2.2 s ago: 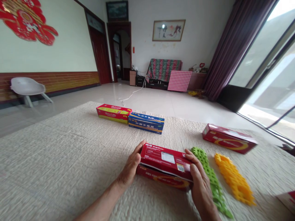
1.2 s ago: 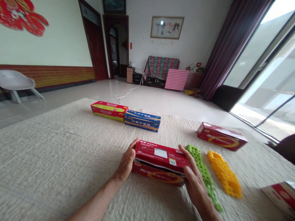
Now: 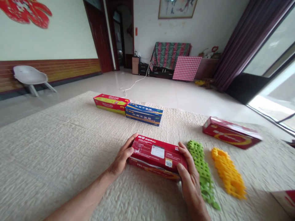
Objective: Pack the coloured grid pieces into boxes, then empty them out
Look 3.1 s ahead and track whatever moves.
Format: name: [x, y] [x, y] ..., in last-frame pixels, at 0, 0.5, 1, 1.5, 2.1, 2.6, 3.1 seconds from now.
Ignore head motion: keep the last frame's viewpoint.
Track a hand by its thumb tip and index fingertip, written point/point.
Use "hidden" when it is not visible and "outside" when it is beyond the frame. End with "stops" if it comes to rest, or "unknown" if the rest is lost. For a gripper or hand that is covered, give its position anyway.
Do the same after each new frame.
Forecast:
left hand: [131, 146]/[136, 134] [132, 148]/[136, 135] [132, 150]/[136, 135] [132, 151]/[135, 136] [132, 150]/[135, 135] [125, 148]/[126, 142] [127, 150]/[131, 147]
right hand: [179, 162]/[179, 148] [178, 163]/[177, 150] [178, 163]/[177, 150] [178, 165]/[177, 151] [178, 165]/[177, 151] [178, 164]/[173, 152] [172, 160]/[169, 148]

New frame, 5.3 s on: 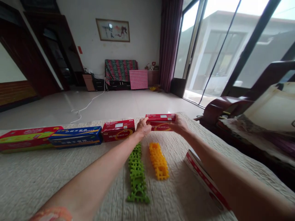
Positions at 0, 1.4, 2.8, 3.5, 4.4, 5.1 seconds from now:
red cardboard box with white lining: [161, 122] outside [74, 211] [76, 211] [78, 215] outside
left hand: [151, 122]/[151, 117] outside outside/[46, 194] outside/[47, 195] outside/[44, 193] outside/[43, 197]
right hand: [167, 122]/[170, 117] outside/[113, 198] [106, 217]/[115, 173] [103, 213]/[116, 177] [104, 217]/[120, 180] [109, 201]/[111, 205]

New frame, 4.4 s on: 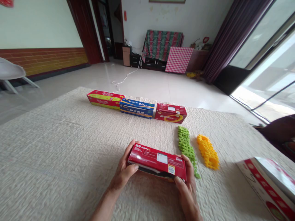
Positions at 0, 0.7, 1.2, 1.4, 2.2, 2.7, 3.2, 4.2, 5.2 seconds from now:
red cardboard box with white lining: [157, 163] [161, 169] [158, 165] [153, 162] [149, 160] [149, 160] [149, 158] [151, 150] [151, 151]
green triangular grid piece: [196, 174] [196, 174] [196, 174] [196, 174] [196, 174] [196, 174] [196, 174] [196, 174] [183, 170]
left hand: [136, 164]/[134, 141] [134, 162]/[134, 144] [132, 157]/[135, 144] [130, 154]/[130, 143] [134, 156]/[129, 142] [123, 151]/[124, 142] [119, 152]/[120, 143] [135, 156]/[131, 145] [135, 156]/[131, 145]
right hand: [177, 174]/[183, 156] [186, 167]/[181, 169] [188, 164]/[184, 159] [184, 168]/[177, 154] [167, 175]/[174, 150] [180, 169]/[175, 152] [178, 166]/[179, 160] [184, 170]/[181, 159] [190, 171]/[188, 165]

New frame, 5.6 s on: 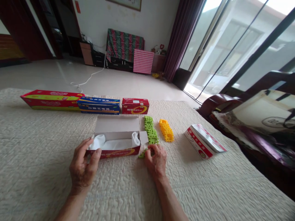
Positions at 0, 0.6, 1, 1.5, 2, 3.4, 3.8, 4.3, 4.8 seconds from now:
red cardboard box with white lining: [116, 142] [116, 142] [116, 142] [118, 142] [118, 141] [119, 139] stops
left hand: [99, 149]/[93, 141] [98, 150]/[92, 140] [98, 150]/[92, 142] [98, 150]/[93, 142] [98, 150]/[93, 142] [107, 154]/[94, 140] [110, 153]/[94, 139] [107, 152]/[94, 138] [106, 152]/[94, 138]
right hand: [150, 150]/[147, 149] [148, 151]/[145, 151] [152, 149]/[148, 147] [152, 148]/[149, 146] [157, 144]/[157, 140] [159, 145]/[159, 140] [158, 145]/[157, 141] [159, 142]/[159, 138] [156, 139]/[153, 137]

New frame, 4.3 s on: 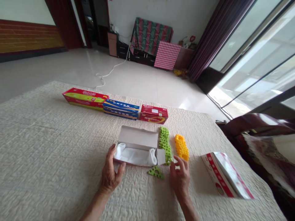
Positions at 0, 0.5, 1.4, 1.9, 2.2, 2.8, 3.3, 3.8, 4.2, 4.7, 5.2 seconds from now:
red cardboard box with white lining: [136, 150] [137, 151] [137, 146] [137, 146] [137, 145] [138, 145] [139, 145] [138, 150] stops
green grid piece with round hole: [168, 160] [168, 159] [128, 153] [128, 152] [128, 153] [126, 152] [124, 154] [128, 153] stops
solid green square grid piece: hidden hidden hidden hidden hidden hidden hidden [164, 155] [167, 156] [169, 157] [169, 162]
right hand: [173, 162]/[173, 157] [170, 158]/[167, 154] [132, 147]/[129, 148] [132, 149]/[131, 147] [134, 151]/[133, 157] [126, 155]/[125, 163] [124, 149]/[120, 155] unknown

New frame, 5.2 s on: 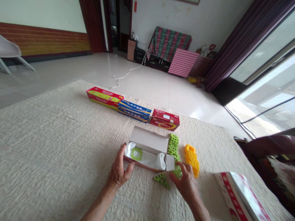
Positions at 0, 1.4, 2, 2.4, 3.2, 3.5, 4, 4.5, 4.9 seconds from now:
solid green square grid piece: [177, 172] [148, 159] [150, 159] stops
green grid piece with square hole: hidden hidden [176, 155] [176, 162] [139, 153] [137, 154] stops
green grid piece with cut-out centre: hidden hidden hidden hidden hidden hidden [174, 153] [174, 154] [168, 154]
right hand: [174, 170]/[177, 162] [143, 167]/[143, 163] [177, 158]/[175, 153] [175, 165]/[173, 154] [142, 160]/[140, 146] [141, 158]/[141, 147] [179, 159]/[178, 153] [174, 162]/[174, 152] [166, 158]/[169, 147]

